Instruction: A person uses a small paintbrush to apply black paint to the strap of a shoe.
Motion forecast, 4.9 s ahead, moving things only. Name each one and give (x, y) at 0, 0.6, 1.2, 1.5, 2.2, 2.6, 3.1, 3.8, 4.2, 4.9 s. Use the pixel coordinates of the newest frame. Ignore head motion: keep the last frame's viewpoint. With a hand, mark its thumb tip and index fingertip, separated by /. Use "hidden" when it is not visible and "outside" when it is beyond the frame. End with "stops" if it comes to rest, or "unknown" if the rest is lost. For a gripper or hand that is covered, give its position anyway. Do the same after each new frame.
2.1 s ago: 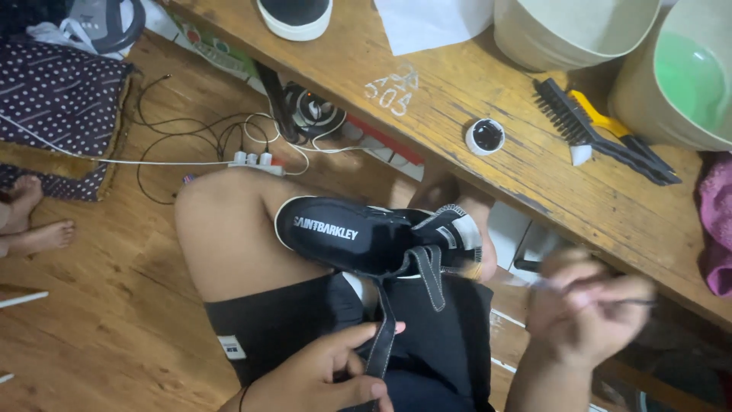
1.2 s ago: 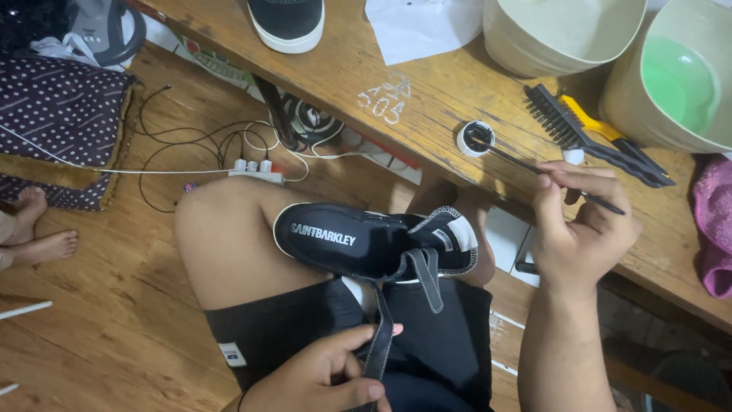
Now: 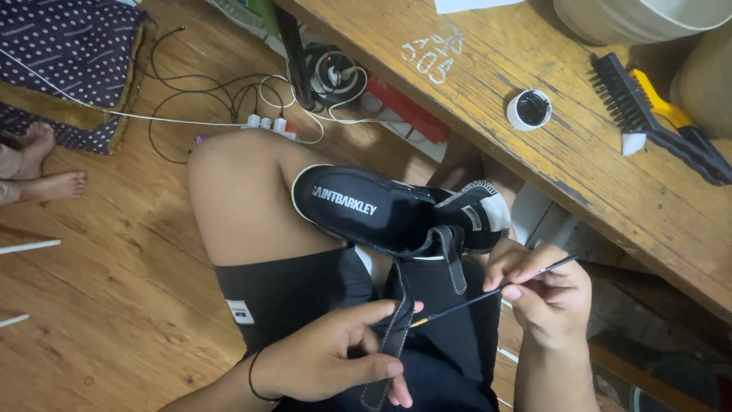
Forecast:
thin black paintbrush: (492, 293) (483, 289) (491, 292) (493, 282) (490, 295) (497, 290) (495, 290) (503, 296) (500, 292) (509, 301)
left hand: (404, 366)/(430, 308) (405, 367)/(432, 315) (404, 368)/(428, 308) (405, 367)/(428, 313) (404, 366)/(427, 312) (405, 366)/(424, 330) (406, 366)/(429, 330) (405, 367)/(428, 314) stops
right hand: (505, 290)/(516, 283) (493, 285)/(501, 279) (501, 287)/(512, 281) (500, 278)/(514, 272) (494, 291)/(509, 287) (502, 287)/(515, 282) (495, 286)/(511, 281) (508, 294)/(521, 290) (505, 291)/(516, 288) (521, 302)/(532, 294)

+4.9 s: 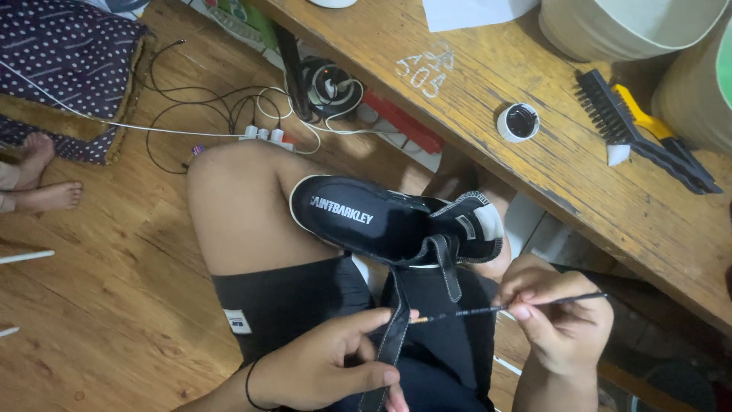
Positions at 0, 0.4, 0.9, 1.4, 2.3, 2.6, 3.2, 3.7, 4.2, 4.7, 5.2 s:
thin black paintbrush: (503, 308) (496, 314) (501, 324) (504, 327) (506, 311) (656, 219) (598, 166) (598, 159) (611, 159) (641, 168) (524, 297)
right hand: (514, 308)/(525, 300) (504, 316)/(518, 306) (506, 325)/(525, 319) (511, 330)/(526, 322) (515, 312)/(524, 309) (660, 210)/(684, 228) (607, 159)/(612, 173) (606, 154)/(612, 166) (622, 154)/(628, 166) (646, 157)/(662, 172) (535, 295)/(553, 291)

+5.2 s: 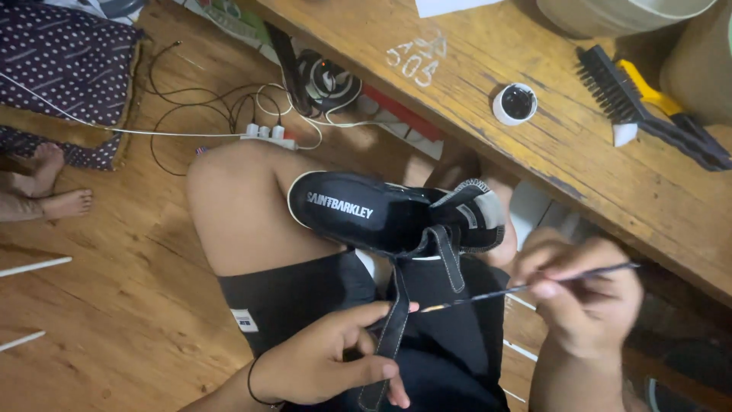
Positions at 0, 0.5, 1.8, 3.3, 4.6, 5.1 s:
thin black paintbrush: (524, 287) (488, 282) (490, 280) (490, 284) (476, 391) (463, 383)
left hand: (400, 367)/(426, 316) (399, 367)/(423, 307) (400, 368)/(430, 308) (400, 369)/(431, 318) (432, 360)/(427, 286) (428, 362)/(427, 285)
right hand: (535, 285)/(554, 280) (501, 270)/(514, 271) (498, 273)/(511, 270) (493, 280)/(506, 277) outside outside/(466, 403)

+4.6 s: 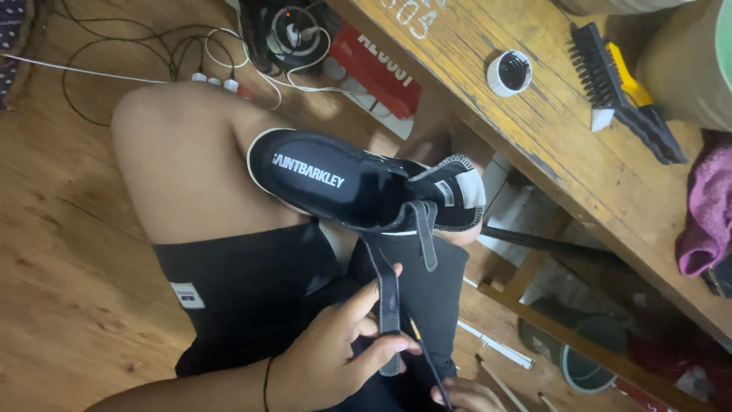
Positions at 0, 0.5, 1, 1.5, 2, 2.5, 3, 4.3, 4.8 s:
thin black paintbrush: (432, 366) (422, 359) (420, 354) (416, 352) (416, 354) (419, 363) (416, 360) (491, 254) (497, 262)
right hand: outside/(436, 393) (441, 393)/(424, 379) (438, 396)/(429, 374) (439, 396)/(429, 373) (432, 400)/(419, 379) (423, 403)/(422, 401) (434, 400)/(422, 380) (482, 240)/(503, 238) (485, 249)/(506, 253)

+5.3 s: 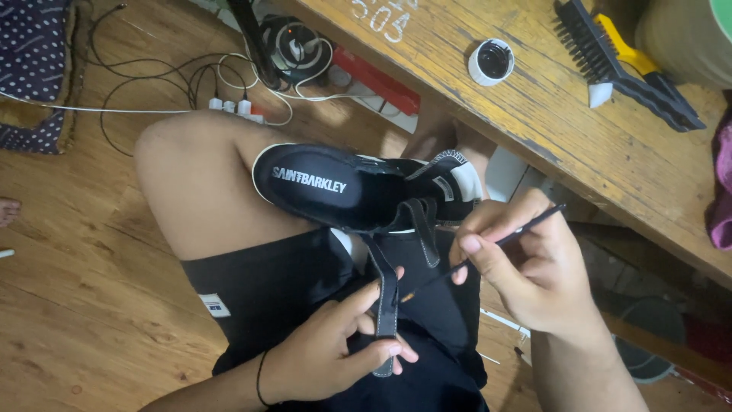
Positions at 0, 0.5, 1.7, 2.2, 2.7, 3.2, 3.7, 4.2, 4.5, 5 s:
thin black paintbrush: (482, 254) (483, 259) (586, 103) (579, 93) (625, 110) (488, 260) (454, 282) (454, 284) (451, 288) (458, 301)
black strapped shoe with Saint Barkley insole: (366, 190) (365, 190) hidden hidden (367, 183) (358, 184) (352, 196) (351, 193) (352, 195) (353, 201)
right hand: (469, 242)/(491, 240) (473, 251)/(497, 250) (576, 100)/(599, 108) (574, 92)/(606, 99) (649, 111)/(703, 115) (505, 253)/(520, 244) (468, 269)/(483, 266) (468, 273)/(484, 268) (464, 277)/(478, 273) (475, 290)/(488, 290)

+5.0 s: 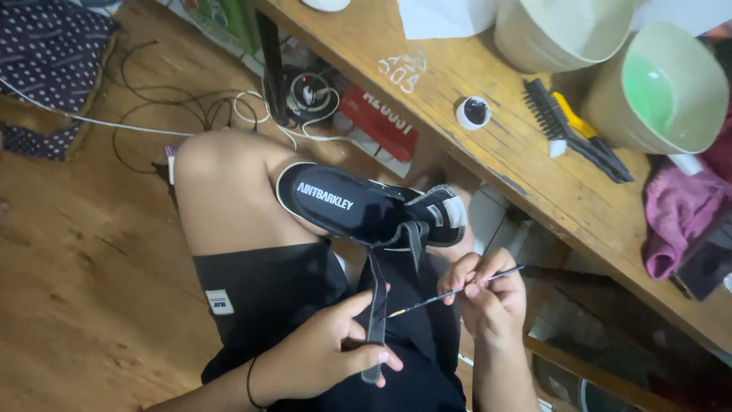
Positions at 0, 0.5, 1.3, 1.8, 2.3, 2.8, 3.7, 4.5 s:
thin black paintbrush: (453, 293) (460, 388) outside (421, 411) outside outside (459, 409) (558, 173)
black strapped shoe with Saint Barkley insole: (369, 208) (365, 219) (361, 224) (362, 226) (362, 222) (362, 222) (363, 220) (371, 204)
left hand: (389, 354)/(379, 286) (381, 357)/(385, 298) (381, 349)/(389, 313) (381, 351)/(389, 322) (380, 349)/(389, 310) (379, 350)/(389, 313) (381, 348)/(390, 312) (394, 336)/(405, 289)
right hand: (467, 284)/(478, 285) (473, 400)/outside outside outside outside outside outside (563, 177)/(586, 190)

